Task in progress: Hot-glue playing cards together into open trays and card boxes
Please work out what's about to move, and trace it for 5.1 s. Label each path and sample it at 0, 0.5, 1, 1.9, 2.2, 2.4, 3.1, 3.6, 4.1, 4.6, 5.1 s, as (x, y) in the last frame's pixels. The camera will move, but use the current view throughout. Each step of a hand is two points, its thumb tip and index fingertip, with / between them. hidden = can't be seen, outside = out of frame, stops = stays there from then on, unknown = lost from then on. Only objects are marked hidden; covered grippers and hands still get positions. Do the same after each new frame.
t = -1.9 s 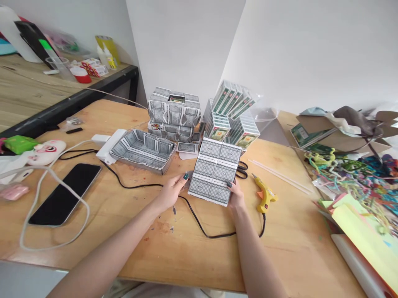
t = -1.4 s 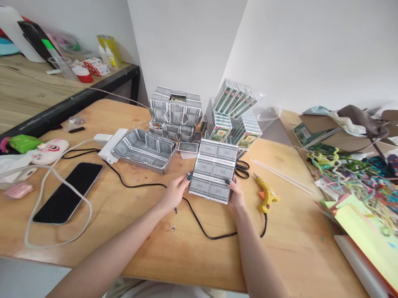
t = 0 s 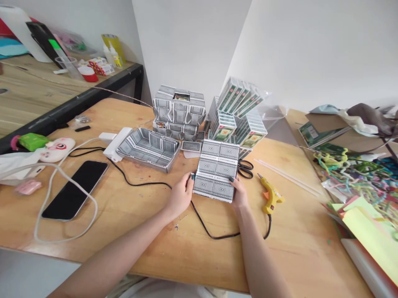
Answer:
left hand: (193, 178)/(197, 172) (196, 177)/(199, 172) (198, 179)/(202, 169) (196, 177)/(197, 170) (196, 177)/(198, 171) (195, 177)/(198, 171) (194, 178)/(197, 173) (193, 178)/(197, 187) (197, 179)/(201, 179) (196, 180)/(200, 182) (194, 180)/(198, 186)

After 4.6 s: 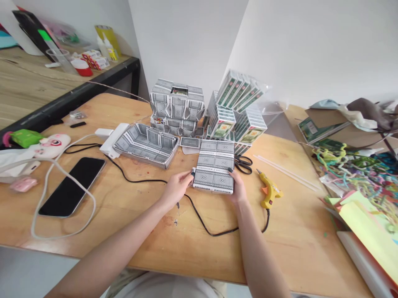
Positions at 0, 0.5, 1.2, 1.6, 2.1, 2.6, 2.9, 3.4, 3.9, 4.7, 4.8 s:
left hand: (195, 176)/(198, 178) (193, 176)/(197, 182) (189, 177)/(193, 179) (189, 174)/(184, 184) (190, 178)/(192, 180) (190, 176)/(185, 189) (190, 177)/(186, 189) (191, 178)/(195, 181) (190, 174)/(186, 185) (191, 183)/(195, 184) (191, 183)/(196, 182)

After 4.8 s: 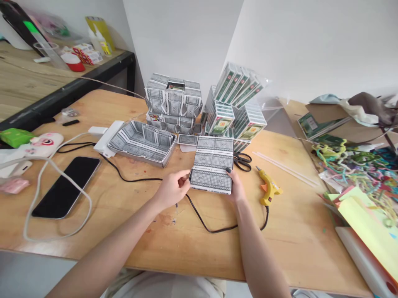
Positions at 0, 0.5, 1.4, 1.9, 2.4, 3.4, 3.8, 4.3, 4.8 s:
playing-card tray: (212, 165) (214, 166) (207, 160) (209, 158) (214, 161) (214, 160) (219, 157) (224, 160) (215, 154)
left hand: (188, 182)/(194, 181) (203, 192)/(198, 167) (184, 173)/(193, 166) (198, 187)/(193, 162) (201, 191)/(199, 169) (200, 189)/(193, 163) (196, 184)/(194, 162) (192, 183)/(194, 162) (198, 185)/(195, 162)
right hand: (226, 170)/(222, 166) (228, 167)/(222, 166) (209, 180)/(208, 174) (205, 184)/(220, 156) (207, 185)/(220, 157) (206, 183)/(230, 156) (203, 185)/(236, 158) (199, 186)/(240, 163) (210, 176)/(234, 158)

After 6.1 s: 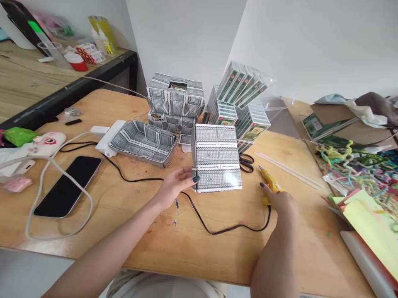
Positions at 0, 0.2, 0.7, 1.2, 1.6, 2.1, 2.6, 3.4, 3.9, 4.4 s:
playing-card tray: (216, 158) (217, 162) (206, 166) (204, 168) (206, 168) (206, 170) stops
yellow hot glue gun: (271, 184) (271, 183) (273, 179) (273, 175) (228, 193) (223, 200) (222, 201) (224, 200) (227, 197) (228, 195)
right hand: (262, 186)/(269, 195) (266, 186)/(270, 195) (266, 183)/(280, 185) (256, 174)/(261, 174) (221, 191)/(227, 181) (225, 194)/(226, 186) (227, 194)/(226, 187) (227, 194)/(227, 187) (230, 192)/(230, 185) (232, 190)/(230, 183)

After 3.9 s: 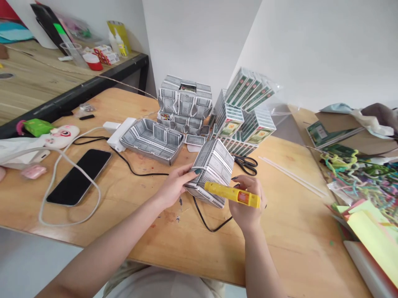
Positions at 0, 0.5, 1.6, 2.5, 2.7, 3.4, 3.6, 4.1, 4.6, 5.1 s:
yellow hot glue gun: (233, 195) (234, 192) (236, 187) (239, 184) (238, 184) (277, 178) (283, 176) (266, 181) (261, 186) (260, 186)
left hand: (200, 174)/(204, 164) (199, 173)/(203, 164) (200, 173)/(203, 162) (201, 174)/(204, 163) (201, 174)/(204, 163) (202, 183)/(205, 177) (202, 184)/(205, 178) (201, 182)/(203, 177) (200, 181)/(202, 177) (199, 180)/(201, 177)
right hand: (235, 191)/(235, 184) (236, 189)/(235, 181) (240, 186)/(238, 181) (242, 185)/(240, 182) (241, 185)/(239, 183) (257, 174)/(265, 177) (265, 172)/(268, 178) (253, 179)/(255, 184) (253, 188)/(264, 194) (245, 176)/(247, 172)

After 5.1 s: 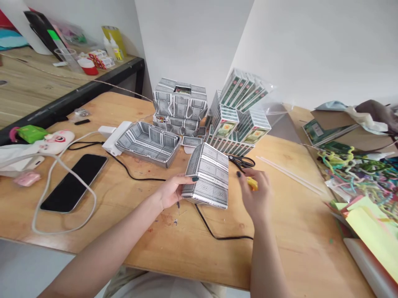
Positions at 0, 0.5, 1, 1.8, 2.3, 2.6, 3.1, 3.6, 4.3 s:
left hand: (195, 182)/(198, 179) (196, 181)/(199, 177) (198, 182)/(201, 178) (197, 179)/(199, 179) (198, 178)/(201, 177) (200, 186)/(204, 175) (199, 186)/(201, 176) (199, 189)/(204, 177) (201, 189)/(204, 176)
right hand: (242, 176)/(244, 172) (193, 199)/(194, 189) (193, 200)/(201, 187) (191, 199)/(197, 189) (192, 197)/(197, 187) (195, 197)/(201, 185) stops

